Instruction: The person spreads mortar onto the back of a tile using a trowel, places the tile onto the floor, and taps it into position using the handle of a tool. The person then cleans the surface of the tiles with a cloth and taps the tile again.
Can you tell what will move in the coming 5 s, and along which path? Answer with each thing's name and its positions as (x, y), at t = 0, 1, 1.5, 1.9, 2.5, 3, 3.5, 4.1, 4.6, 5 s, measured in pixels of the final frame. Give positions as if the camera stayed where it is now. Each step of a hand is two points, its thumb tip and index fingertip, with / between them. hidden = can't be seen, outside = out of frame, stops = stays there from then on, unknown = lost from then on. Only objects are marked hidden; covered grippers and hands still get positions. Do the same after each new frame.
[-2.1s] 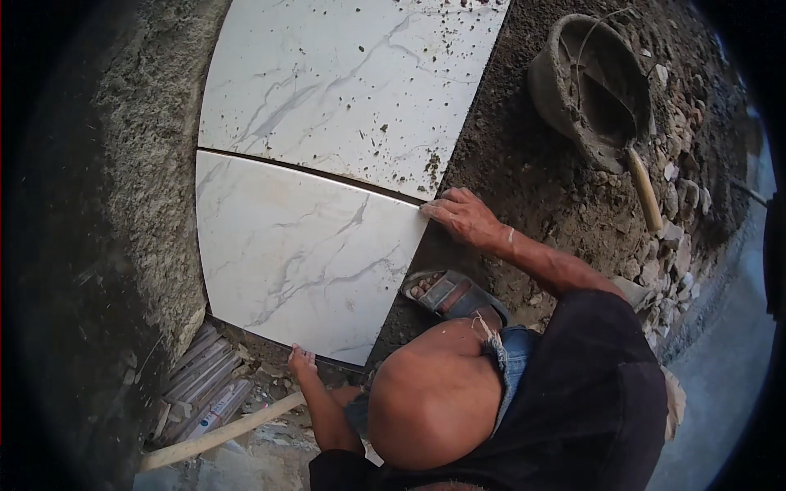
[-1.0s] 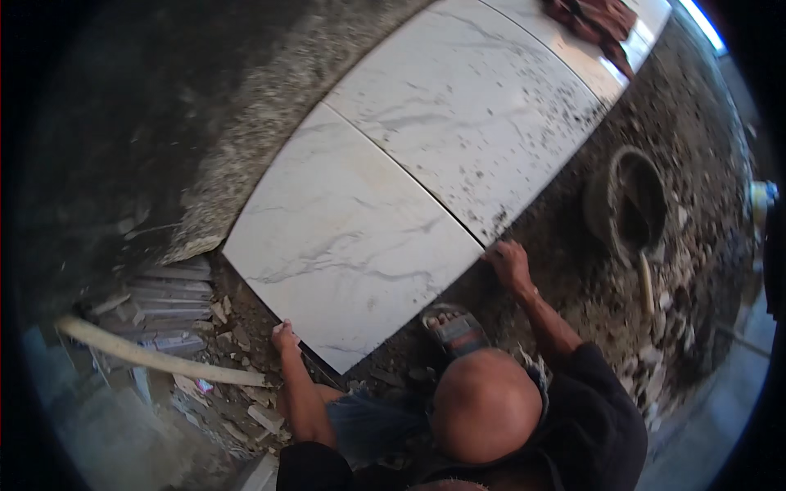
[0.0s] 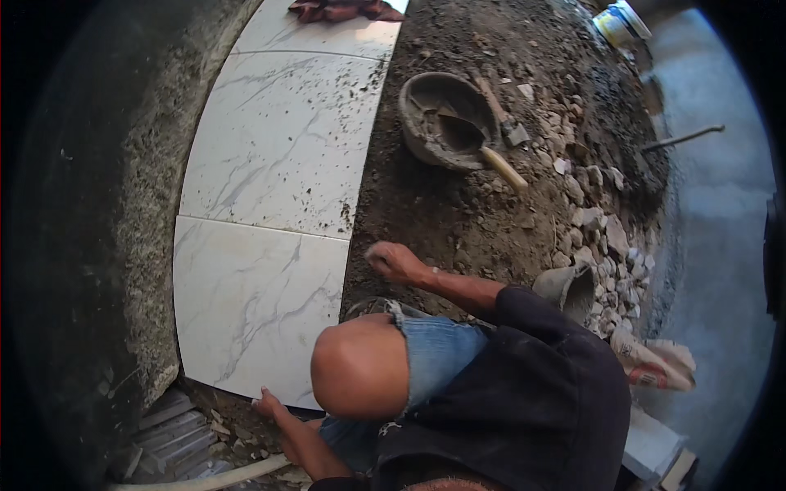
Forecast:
wooden-handled hatchet: (501, 113) (501, 113) (501, 113) (517, 233) (256, 214) (282, 256) (247, 253) (216, 264) (158, 310) (156, 359)
left hand: (262, 389)/(258, 398) (291, 302)/(248, 283) (292, 295)/(251, 279) (293, 290)/(254, 273) (301, 321)/(263, 305) unknown
right hand: (375, 264)/(370, 258) (521, 152)/(531, 137) (533, 198)/(539, 176) (513, 244)/(503, 229) (241, 300)/(210, 266) (260, 296)/(238, 278) (219, 293)/(202, 276) (169, 294)/(176, 277) (124, 338)/(124, 325) (140, 377)/(136, 367)

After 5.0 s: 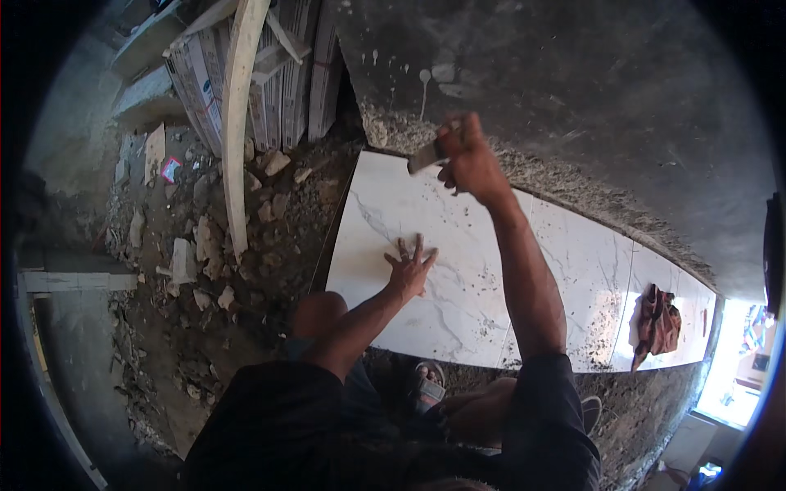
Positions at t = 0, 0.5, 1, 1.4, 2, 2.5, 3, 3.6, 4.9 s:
wooden-handled hatchet: (434, 152) (493, 184) (501, 189) (560, 185) (550, 190) (555, 204) (533, 203) (508, 188) (421, 163)
left hand: (420, 295)/(434, 251) (423, 292)/(439, 248) (435, 276)/(448, 230) (434, 272)/(450, 226) (434, 273)/(451, 227) (432, 273)/(448, 227) (434, 273)/(450, 228) (435, 273)/(451, 228) (400, 322)/(408, 299)
right hand: (441, 137)/(447, 132) (504, 154)/(508, 154) (514, 160)/(522, 153) (575, 175)/(578, 175) (568, 186)/(569, 188) (580, 191)/(582, 193) (562, 180)/(565, 181) (523, 160)/(530, 159) (407, 154)/(411, 144)

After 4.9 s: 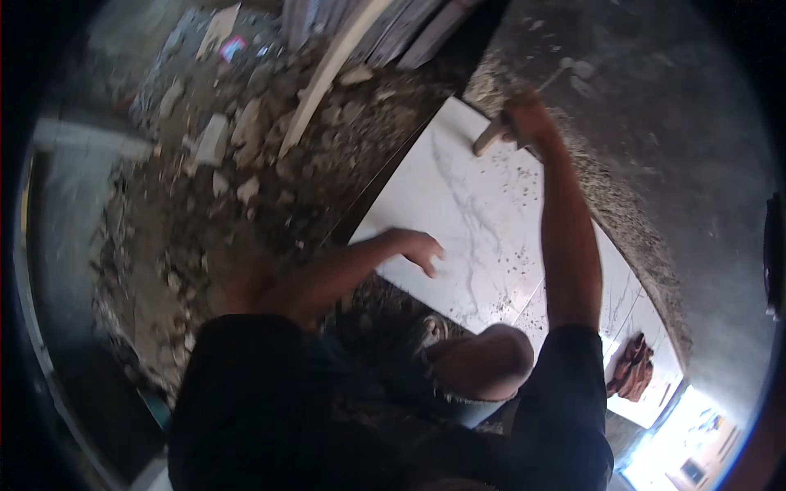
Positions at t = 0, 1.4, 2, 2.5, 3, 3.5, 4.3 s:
wooden-handled hatchet: (495, 130) (415, 239) (460, 230) (474, 234) (484, 237) (484, 237) (553, 306)
left hand: (421, 270)/(433, 251) (349, 197)/(354, 166) (366, 265)/(364, 233) (390, 293)/(389, 263) (420, 316)/(427, 288) (467, 348)/(479, 323) (440, 246)/(473, 213)
right hand: (490, 116)/(495, 110) (433, 225)/(445, 209) (479, 217)/(485, 209) (493, 219)/(497, 209) (505, 217)/(506, 218) (498, 222)/(500, 215) (558, 319)/(568, 311)

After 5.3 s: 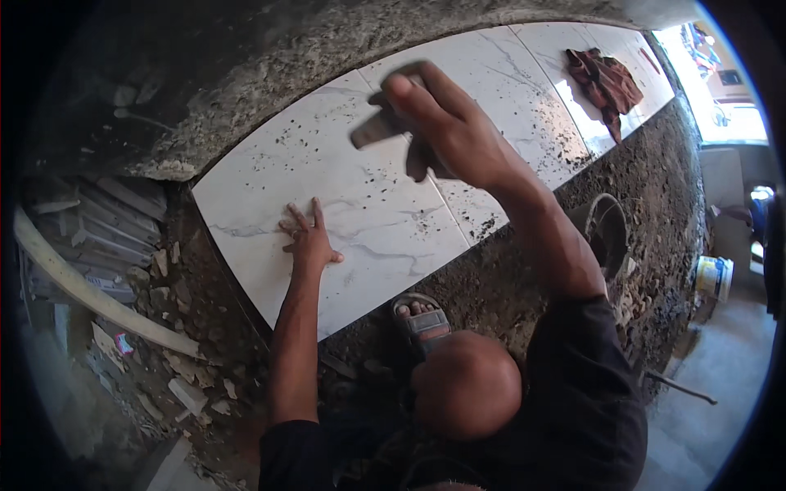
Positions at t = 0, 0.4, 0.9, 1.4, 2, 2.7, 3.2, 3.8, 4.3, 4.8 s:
wooden-handled hatchet: (387, 125) (374, 114) (358, 108) (373, 90) (344, 93) (441, 91) (493, 96) (496, 103) stops
left hand: (338, 261)/(315, 199) (340, 262)/(316, 200) (338, 227)/(313, 180) (344, 221)/(323, 172) (341, 221)/(320, 172) (343, 219)/(324, 175) (343, 221)/(322, 170) (343, 219)/(323, 169) (349, 213)/(329, 165) (320, 221)/(300, 171)
right hand: (390, 94)/(391, 112) (339, 48)/(355, 67) (325, 46)/(345, 63) (337, 21)/(353, 37) (307, 32)/(327, 47) (209, 127)/(236, 127) (471, 146)/(472, 129) (491, 170)/(491, 152) (547, 383)/(549, 379) (609, 165)/(607, 162)

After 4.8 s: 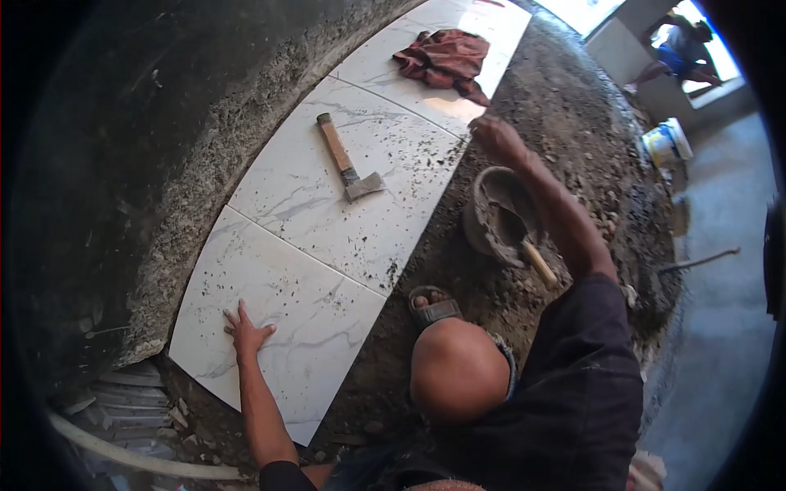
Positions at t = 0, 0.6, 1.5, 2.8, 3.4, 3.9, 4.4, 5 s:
small thin tile spacer: hidden hidden hidden hidden hidden hidden (458, 132) (413, 125)
left hand: (266, 338)/(230, 307) (321, 273)/(287, 238) unknown
right hand: (467, 143)/(465, 141) (457, 137)/(454, 133) (464, 151)/(467, 150) (471, 156)/(473, 158) (472, 153)/(478, 155) (466, 158)/(470, 158) (461, 126)/(464, 127) (426, 127)/(427, 130)

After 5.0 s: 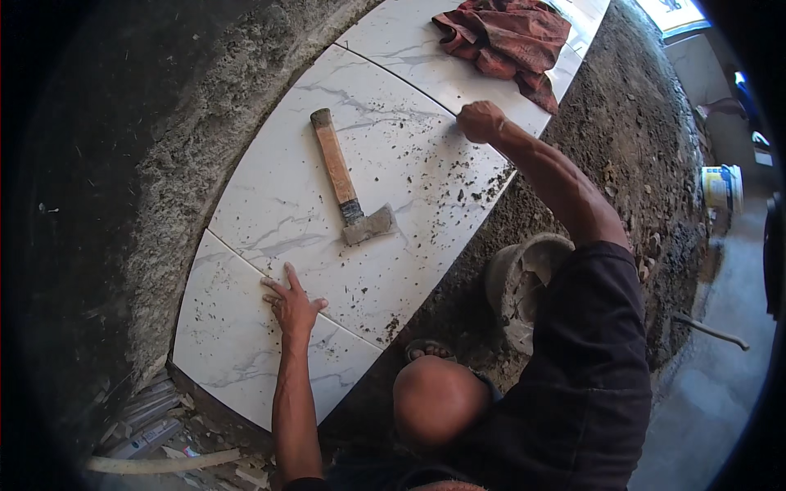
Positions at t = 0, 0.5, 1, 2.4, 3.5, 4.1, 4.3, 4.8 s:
dirty red cloth: (504, 41) (499, 35) (505, 46) (479, 162) (377, 95) (361, 127) (359, 162) (393, 123)
small thin tile spacer: (456, 119) (469, 128) (469, 128) hidden hidden hidden hidden hidden
right hand: (472, 129)/(472, 130) (481, 46)/(496, 16) (505, 82)/(502, 71) (491, 153)/(478, 133) (444, 55)/(433, 52) (383, 123)/(382, 98) (379, 158)/(382, 134) (401, 133)/(410, 102)

